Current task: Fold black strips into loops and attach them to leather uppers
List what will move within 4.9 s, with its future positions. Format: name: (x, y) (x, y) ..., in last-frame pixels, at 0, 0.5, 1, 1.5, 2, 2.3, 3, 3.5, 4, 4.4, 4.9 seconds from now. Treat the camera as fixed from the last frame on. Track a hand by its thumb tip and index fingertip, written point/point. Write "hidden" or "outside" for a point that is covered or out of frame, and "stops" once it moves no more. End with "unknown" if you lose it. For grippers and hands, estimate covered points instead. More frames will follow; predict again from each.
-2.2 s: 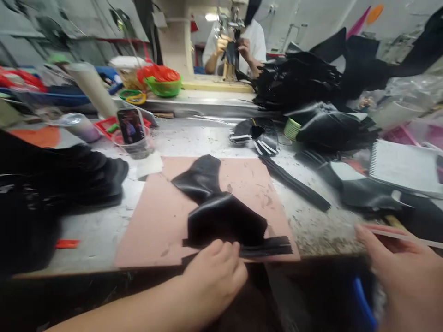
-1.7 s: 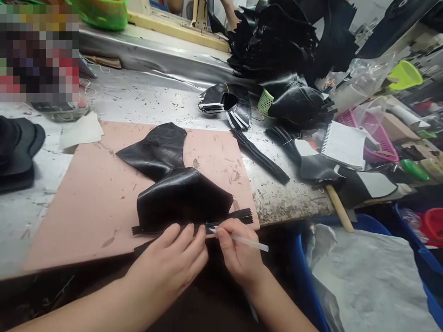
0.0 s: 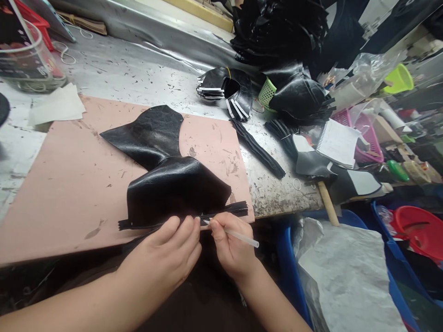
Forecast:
black leather upper: (170, 173) (170, 173) (170, 173) (164, 176) (125, 217) (8, 255) (86, 230) (100, 258) hidden outside (158, 331)
black strip: (201, 222) (201, 223) (207, 221) (162, 241) (388, 220) outside hidden (138, 178) (159, 173) (162, 189) (164, 187)
thin white marking pen: (234, 233) (235, 233) (283, 221) (260, 198) stops
left hand: (194, 249)/(197, 240) (193, 250)/(196, 240) (189, 247)/(195, 243) (133, 205)/(123, 190) (78, 268)/(88, 218) unknown
right hand: (216, 222)/(208, 230) (217, 221)/(209, 230) (282, 207)/(270, 210) (195, 234)/(202, 215) outside (63, 232)/(62, 243) (64, 203)/(65, 203) unknown

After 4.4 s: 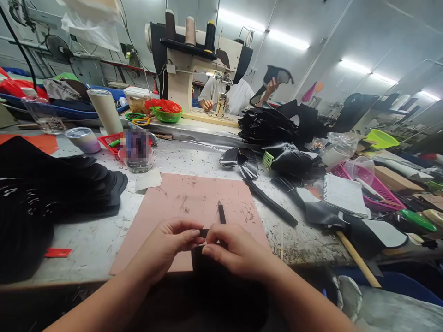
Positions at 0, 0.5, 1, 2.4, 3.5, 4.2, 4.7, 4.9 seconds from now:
black leather upper: (225, 281) (229, 282) (231, 281) (228, 276) (226, 287) (236, 281) (228, 282) (231, 273)
black strip: (220, 219) (221, 219) (221, 219) (233, 217) (236, 220) (240, 219) (231, 247) (232, 244)
left hand: (204, 233)/(203, 228) (204, 240)/(206, 231) (203, 241)/(208, 235) (210, 251)/(213, 253) (213, 259)/(217, 268) (229, 256)/(221, 261) (226, 255)/(223, 259) (228, 255)/(225, 257)
right hand: (203, 248)/(208, 252) (210, 244)/(217, 251) (213, 243)/(221, 251) (223, 246)/(230, 253) (226, 252)/(233, 261) (239, 247)/(242, 255) (234, 247)/(235, 255) (239, 241)/(240, 252)

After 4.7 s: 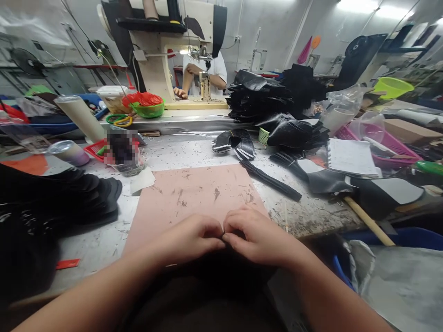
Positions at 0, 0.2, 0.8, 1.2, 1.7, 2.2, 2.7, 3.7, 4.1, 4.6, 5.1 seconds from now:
black leather upper: (225, 269) (227, 261) (230, 263) (233, 260) (218, 267) (229, 267) (230, 264) (212, 260) (220, 258) stops
black strip: (224, 236) (224, 233) (226, 231) (226, 229) (222, 229) (218, 218) (223, 220) (220, 211) stops
left hand: (219, 245)/(217, 249) (220, 244)/(219, 246) (225, 240)/(219, 244) (228, 238)/(227, 243) (223, 236)/(220, 240) (225, 241)/(226, 240) (223, 240)/(225, 239) (217, 233)/(214, 232) (219, 228)/(216, 230) (218, 229)/(221, 230) (218, 228)/(221, 229)
right hand: (227, 235)/(229, 243) (231, 229)/(233, 240) (233, 231)/(235, 240) (235, 226)/(244, 238) (230, 232)/(230, 240) (233, 241)/(245, 250) (228, 229)/(239, 240) (228, 227)/(236, 232) (227, 221)/(234, 228) (226, 233)/(232, 238) (226, 225)/(232, 234)

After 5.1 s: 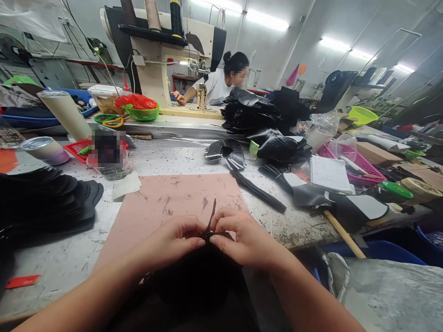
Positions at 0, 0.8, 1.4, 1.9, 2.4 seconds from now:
black leather upper: (202, 279) (198, 277) (197, 276) (200, 277) (186, 280)
left hand: (205, 242)/(208, 243) (208, 239)/(203, 242) (204, 234)/(200, 240) (203, 239)/(204, 244) (198, 234)/(198, 238)
right hand: (213, 239)/(219, 249) (212, 233)/(217, 240) (213, 236)/(212, 240) (211, 234)/(216, 239) (210, 233)/(204, 241)

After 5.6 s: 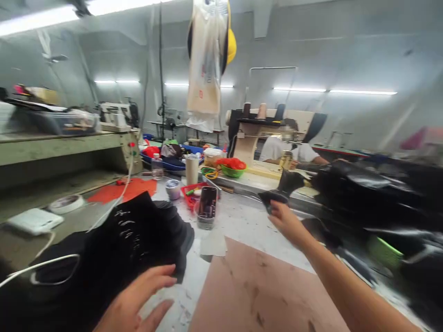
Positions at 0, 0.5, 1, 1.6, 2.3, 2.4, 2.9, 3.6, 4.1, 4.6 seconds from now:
black leather upper: (280, 192) (274, 200) stops
white fabric patch: hidden hidden hidden (251, 317) (215, 258) (218, 261) (214, 258) stops
white fabric patch: hidden hidden hidden hidden (290, 287) (277, 288) (251, 290) (346, 315) (299, 309) (276, 297)
left hand: (152, 287)/(157, 275) (157, 216)/(156, 214) (208, 246)/(211, 252) (250, 319)/outside (210, 253)/(215, 251) (216, 259)/(222, 254) (246, 302)/(243, 318) (236, 228)/(232, 222) (282, 289)/(269, 293) (282, 302)/(269, 300)

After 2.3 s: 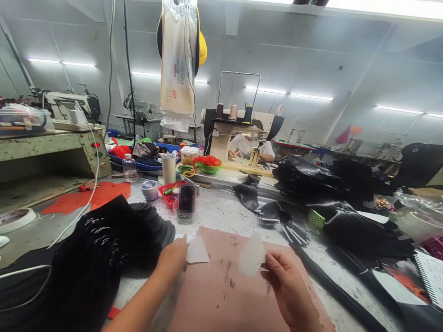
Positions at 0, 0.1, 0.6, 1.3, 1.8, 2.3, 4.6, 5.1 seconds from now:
white fabric patch: hidden hidden hidden hidden hidden (235, 263) (183, 279) (183, 279)
white fabric patch: (252, 255) (243, 259) (226, 264) (285, 265) (257, 269) (242, 265) hidden (353, 324)
black leather upper: hidden hidden hidden hidden hidden hidden (66, 235) (189, 182)
left hand: (192, 245)/(196, 243) (198, 248)/(203, 244) (222, 275)/(220, 286) (214, 220)/(211, 216) (246, 258)/(239, 264) (245, 265)/(238, 268) (76, 216)/(67, 217) (177, 189)/(171, 183)
right hand: (265, 253)/(261, 257) (254, 255)/(251, 261) (230, 274)/(229, 284) (306, 260)/(311, 274) (278, 262)/(279, 271) (247, 290)/(240, 285) unknown

